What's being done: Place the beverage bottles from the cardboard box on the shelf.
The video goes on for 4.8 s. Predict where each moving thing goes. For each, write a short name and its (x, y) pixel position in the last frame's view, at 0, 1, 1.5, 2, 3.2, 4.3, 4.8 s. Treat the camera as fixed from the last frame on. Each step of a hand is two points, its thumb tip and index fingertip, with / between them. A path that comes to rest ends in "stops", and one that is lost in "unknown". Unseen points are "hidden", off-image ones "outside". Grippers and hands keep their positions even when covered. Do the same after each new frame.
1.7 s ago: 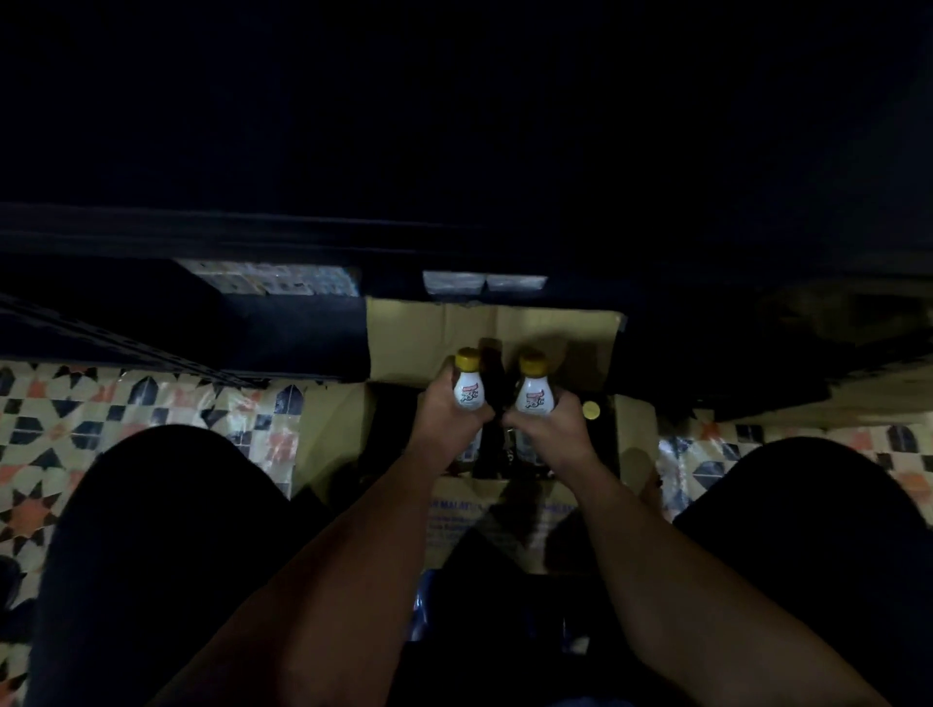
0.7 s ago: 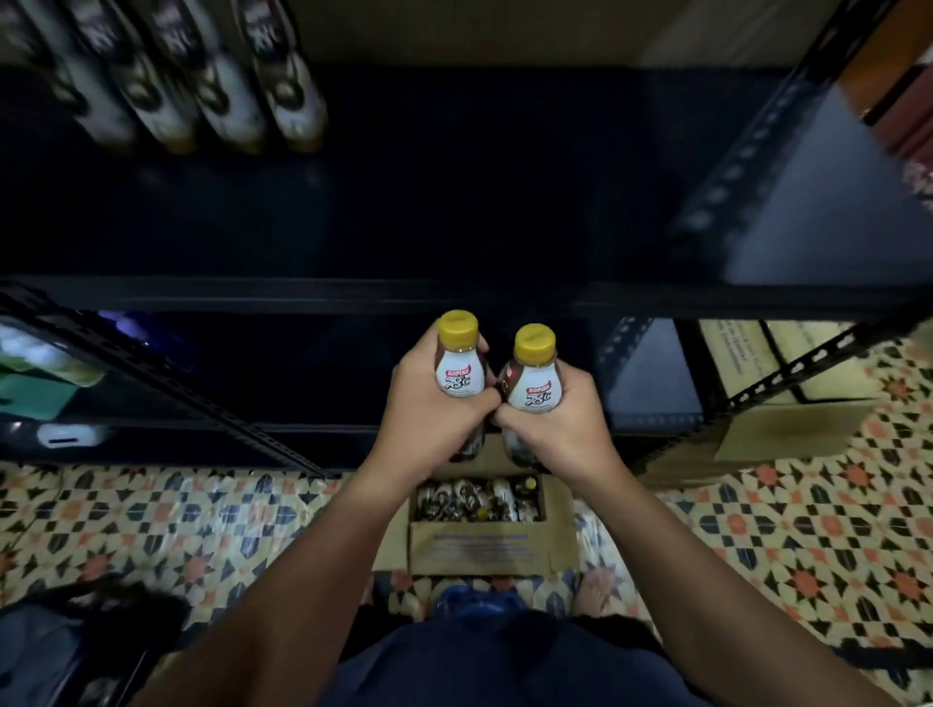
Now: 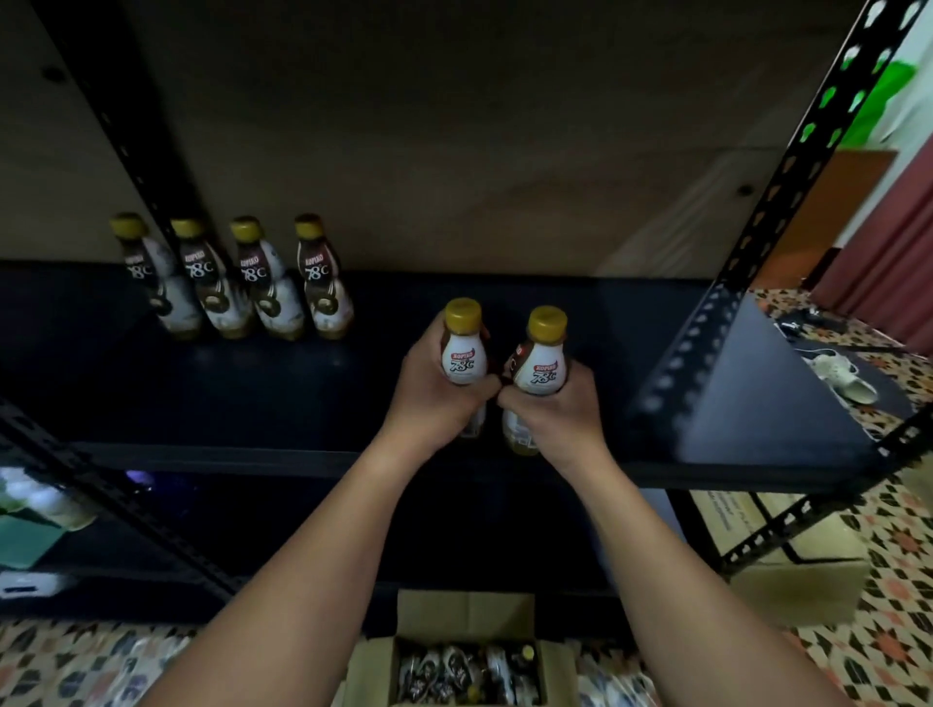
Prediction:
yellow-capped coffee bottle: (464, 364) (459, 334) (455, 330) (457, 329) (387, 271) (370, 272) (370, 273)
yellow-capped coffee bottle: (535, 378) (530, 337) (529, 333) (519, 330) (434, 277) (420, 274) (419, 275)
left hand: (493, 387)/(485, 344) (475, 394)/(449, 336) (464, 389)/(439, 334) (479, 378)/(441, 330) (403, 313)/(383, 288) (387, 309)/(366, 287) (385, 310)/(365, 286)
right hand: (500, 397)/(510, 378) (514, 395)/(528, 343) (511, 390)/(525, 340) (490, 386)/(530, 328) (421, 330)/(459, 278) (408, 325)/(444, 277) (407, 325)/(444, 276)

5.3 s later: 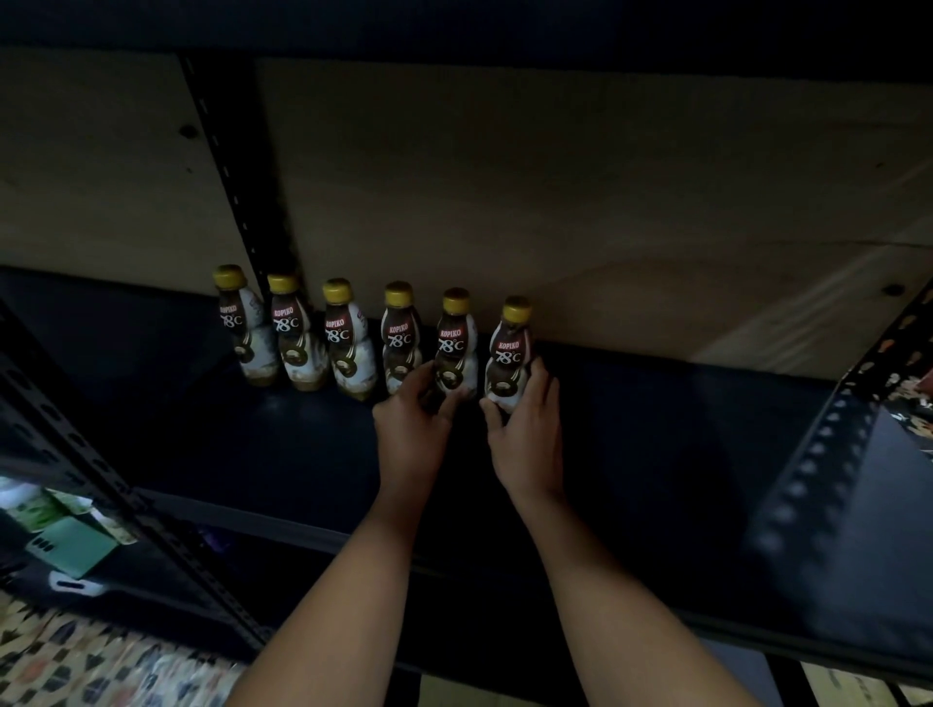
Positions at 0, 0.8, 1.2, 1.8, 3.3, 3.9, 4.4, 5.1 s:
left hand: (463, 386)/(447, 362) (461, 398)/(447, 390) (436, 541)/(436, 546) outside outside outside outside outside
right hand: (484, 402)/(529, 356) (482, 419)/(545, 362) (494, 596)/(499, 579) outside outside outside outside outside

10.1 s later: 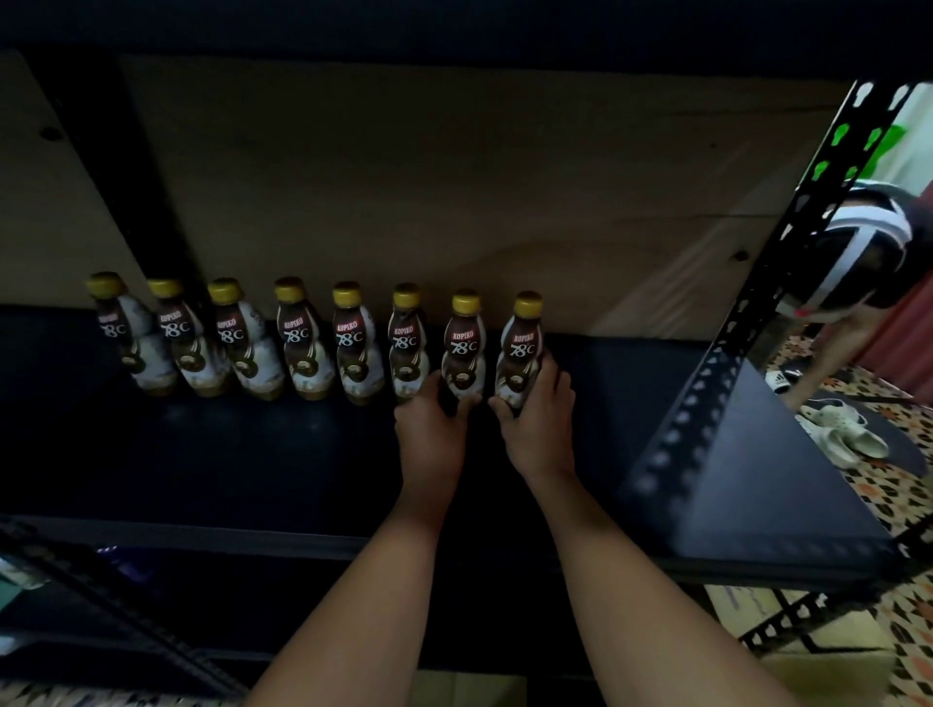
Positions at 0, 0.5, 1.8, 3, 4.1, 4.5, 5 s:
left hand: (474, 393)/(457, 375) (474, 393)/(458, 374) (454, 441)/(444, 428) outside outside outside outside/(434, 688)
right hand: (496, 404)/(539, 353) (496, 405)/(538, 355) (498, 450)/(529, 413) outside outside outside outside

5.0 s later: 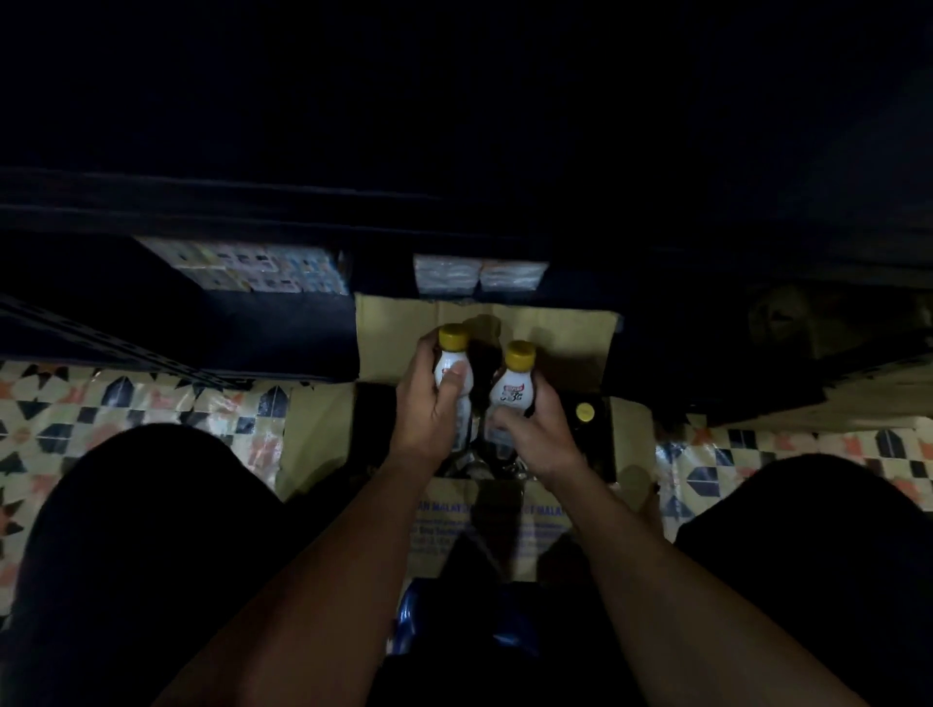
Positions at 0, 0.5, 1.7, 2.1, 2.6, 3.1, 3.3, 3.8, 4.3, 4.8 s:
yellow-capped coffee bottle: (453, 385) (377, 17) hidden hidden hidden hidden hidden hidden hidden hidden
yellow-capped coffee bottle: (510, 398) (646, 184) hidden hidden hidden hidden hidden hidden hidden hidden
right hand: (488, 416)/(492, 383) (519, 268)/(558, 104) unknown

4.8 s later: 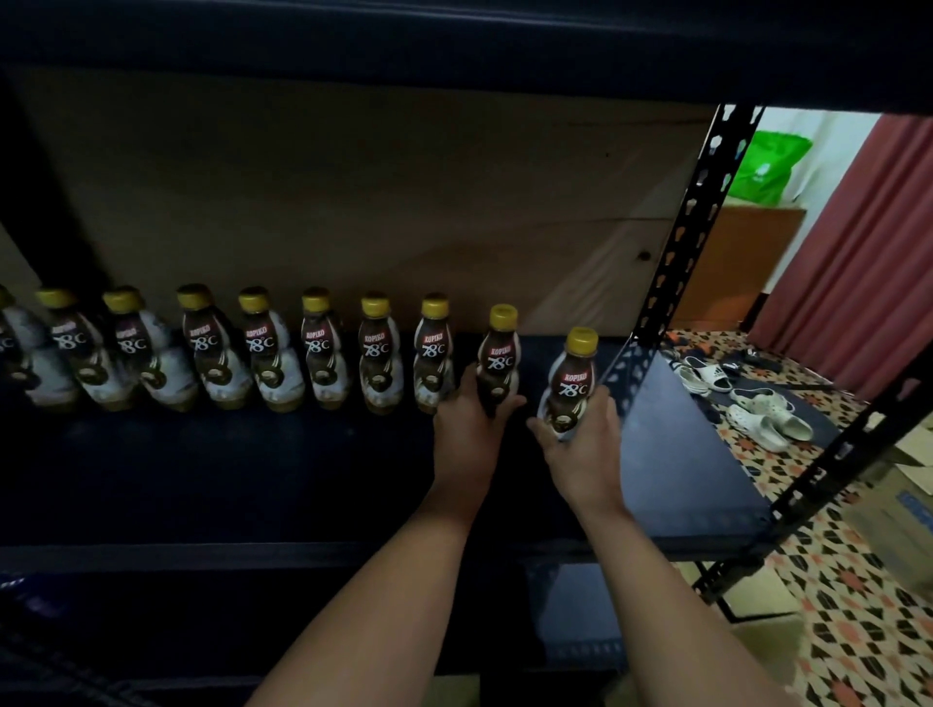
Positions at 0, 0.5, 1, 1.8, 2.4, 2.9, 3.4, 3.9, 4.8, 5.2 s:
yellow-capped coffee bottle: (570, 386) (553, 364) (551, 361) stops
left hand: (519, 397)/(486, 368) (512, 391)/(483, 366) (508, 396)/(481, 375) (504, 394)/(479, 375) (502, 396)/(477, 377) (499, 396)/(479, 373) (499, 395)/(479, 371) (500, 393)/(479, 371) (488, 420)/(470, 405) (433, 579)/(430, 584)
right hand: (531, 423)/(572, 398) (516, 401)/(554, 378) (526, 402)/(566, 352) (528, 398)/(560, 356) (528, 400)/(556, 357) (534, 400)/(561, 354) (532, 400)/(561, 353) (533, 401)/(561, 352) (526, 413)/(576, 369) (453, 573)/(461, 565)

